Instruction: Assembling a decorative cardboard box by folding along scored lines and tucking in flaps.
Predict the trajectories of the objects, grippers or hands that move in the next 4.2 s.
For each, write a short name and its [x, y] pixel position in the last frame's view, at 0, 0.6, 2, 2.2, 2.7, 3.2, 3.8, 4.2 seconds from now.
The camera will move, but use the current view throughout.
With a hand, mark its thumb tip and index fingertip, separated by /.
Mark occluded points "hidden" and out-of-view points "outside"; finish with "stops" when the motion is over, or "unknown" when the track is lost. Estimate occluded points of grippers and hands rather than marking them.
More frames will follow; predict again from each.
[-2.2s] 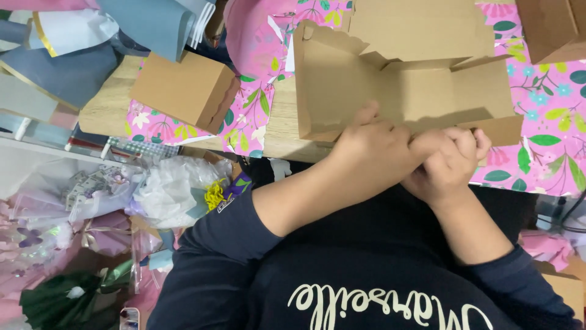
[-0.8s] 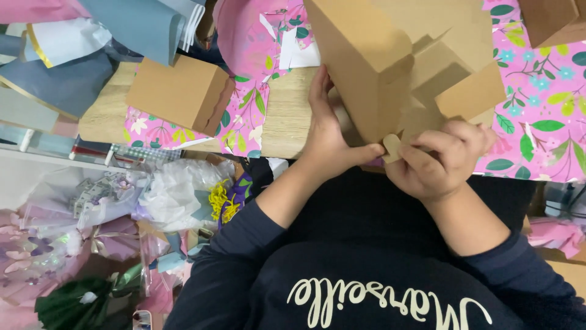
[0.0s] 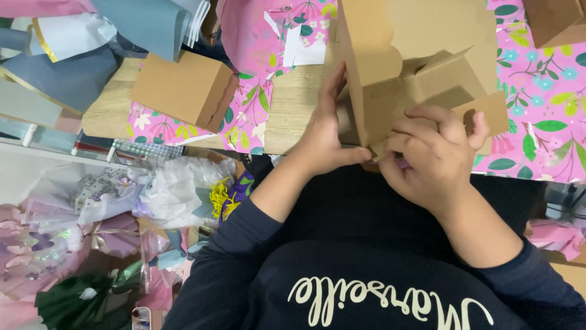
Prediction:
large kraft cardboard box with scalloped lid: [407, 87] [387, 86] [395, 82] [390, 79] [396, 83] [392, 82] [384, 84] [389, 86]
left hand: [370, 155]/[339, 66] [347, 143]/[335, 131] [337, 140]/[331, 150] [345, 139]/[345, 135] [350, 126]/[344, 130] [330, 126]/[332, 131] stops
right hand: [388, 140]/[393, 152] [376, 138]/[387, 153] [343, 112]/[359, 125] [348, 117]/[364, 129] [349, 123]/[344, 115] [346, 114]/[349, 122] [346, 111]/[354, 131] [353, 114]/[369, 130]

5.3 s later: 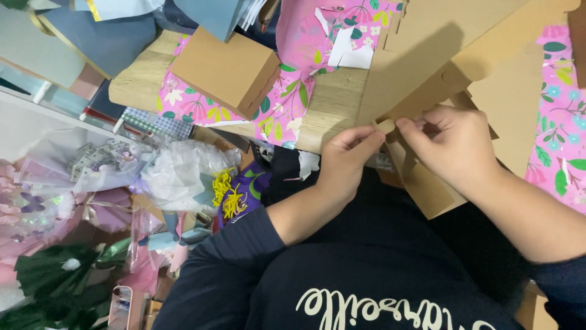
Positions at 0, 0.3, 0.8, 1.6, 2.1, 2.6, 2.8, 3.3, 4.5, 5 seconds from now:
large kraft cardboard box with scalloped lid: [446, 99] [446, 100] [447, 104] [450, 108] [453, 108] [449, 110] [450, 109] [451, 110] [438, 116] [441, 103]
left hand: [381, 136]/[381, 131] [382, 138]/[381, 131] [387, 138]/[384, 131] [386, 140]/[386, 140] [392, 143]/[391, 140] [387, 138]/[388, 139] [389, 139]/[389, 139] [389, 140]/[388, 137] [388, 147]/[370, 132] [391, 125]/[418, 126]
right hand: [403, 122]/[412, 137] [404, 127]/[415, 141] [409, 123]/[411, 138] [421, 133]/[404, 145] [416, 129]/[412, 133] [413, 128]/[411, 130] [413, 126]/[411, 140] [426, 132]/[403, 142] [396, 134]/[408, 144] [390, 141]/[405, 146]

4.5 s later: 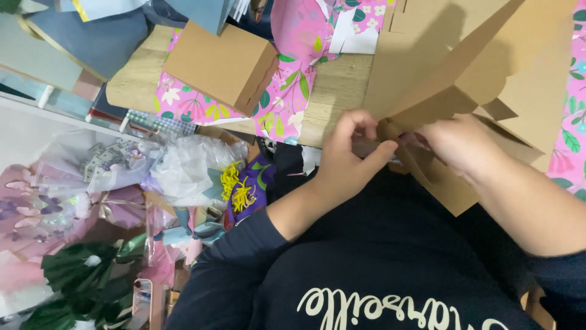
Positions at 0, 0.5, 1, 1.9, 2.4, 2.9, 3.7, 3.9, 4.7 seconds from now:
large kraft cardboard box with scalloped lid: [449, 105] [451, 91] [456, 93] [415, 114] [407, 117] [416, 92] [396, 117] [390, 127] [437, 102]
left hand: [393, 142]/[373, 126] [395, 120]/[425, 120] [399, 128]/[403, 132] [346, 88]/[359, 101] [375, 119]/[376, 89] [415, 144]/[409, 114] [443, 137]/[435, 119] [449, 137]/[440, 121] [456, 152]/[458, 148]
right hand: [403, 126]/[416, 136] [397, 132]/[413, 138] [392, 131]/[396, 133] [494, 125]/[487, 117] [416, 146]/[439, 138] [443, 145]/[453, 156] [454, 144]/[456, 143] [446, 148]/[454, 147] [510, 139]/[514, 106]

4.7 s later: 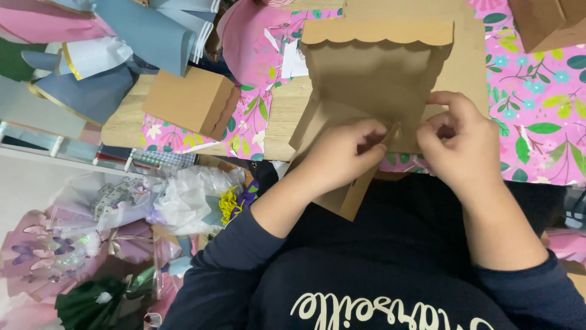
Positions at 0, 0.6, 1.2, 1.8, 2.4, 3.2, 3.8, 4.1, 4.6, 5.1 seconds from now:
large kraft cardboard box with scalloped lid: [362, 108] [368, 120] [380, 113] [331, 158] [306, 147] [316, 151] [314, 159] [312, 158] [312, 154] [319, 158]
left hand: [382, 149]/[385, 145] [382, 171]/[401, 156] [391, 196]/[406, 157] [390, 171]/[388, 151] [353, 134]/[348, 114] [316, 134]/[315, 123] [317, 138]/[315, 128] [327, 134]/[325, 125] [320, 134]/[317, 127] [323, 139]/[320, 133]
right hand: [430, 132]/[427, 104] [435, 130]/[442, 105] [434, 125]/[444, 107] [387, 158]/[396, 140] [381, 148]/[378, 155] [400, 139]/[395, 154] [388, 154]/[389, 163] [391, 153]/[395, 164] [384, 162]/[391, 170] [388, 162]/[396, 174]

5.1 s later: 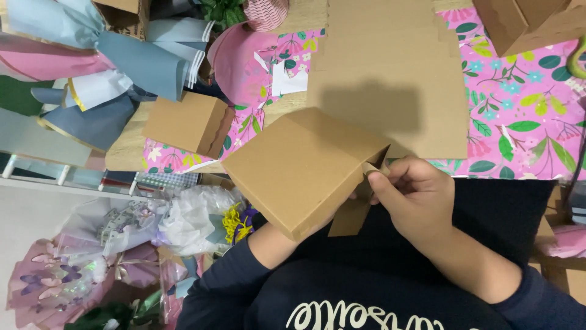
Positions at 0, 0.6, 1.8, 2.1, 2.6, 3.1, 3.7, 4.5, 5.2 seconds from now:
large kraft cardboard box with scalloped lid: [309, 172] [312, 175] [314, 152] [307, 143] [318, 130] [322, 129] [309, 132] [354, 102] [356, 105]
left hand: [314, 154]/[311, 148] [312, 157]/[309, 154] [369, 157]/[357, 157] [364, 155]/[347, 164] [352, 147]/[339, 170] [357, 152]/[347, 172] [358, 160]/[348, 157] [365, 187]/[375, 163] [345, 179]/[345, 166]
right hand: [370, 173]/[379, 184] [371, 168]/[376, 176] [376, 159]/[384, 135] [370, 159]/[368, 135] [364, 163]/[368, 145] [364, 159]/[373, 148] [362, 153]/[365, 143] [368, 159]/[421, 115] [384, 144]/[391, 132]

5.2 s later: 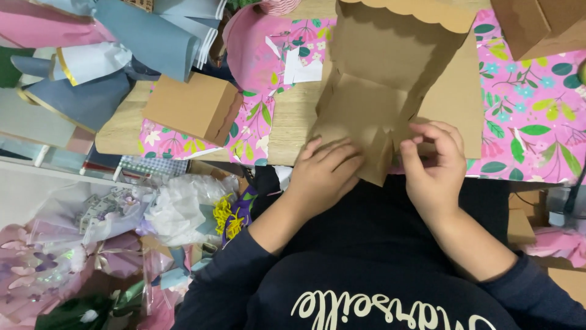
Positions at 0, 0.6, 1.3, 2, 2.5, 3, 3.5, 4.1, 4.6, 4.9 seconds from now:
left hand: [361, 172]/[362, 159] [370, 174]/[366, 176] [362, 151]/[360, 145] [392, 160]/[389, 150] [385, 153]/[386, 144] [386, 151]/[387, 141] [387, 152]/[383, 142] [384, 151]/[380, 139] [389, 157]/[389, 143] [389, 160]/[388, 145]
right hand: [405, 138]/[414, 126] [383, 168]/[410, 148] [386, 166]/[407, 123] [393, 148]/[392, 157] [396, 151]/[401, 155] [406, 158]/[396, 157] [406, 152]/[403, 157] [402, 148]/[398, 154] [412, 153]/[416, 166] [410, 151]/[415, 164]

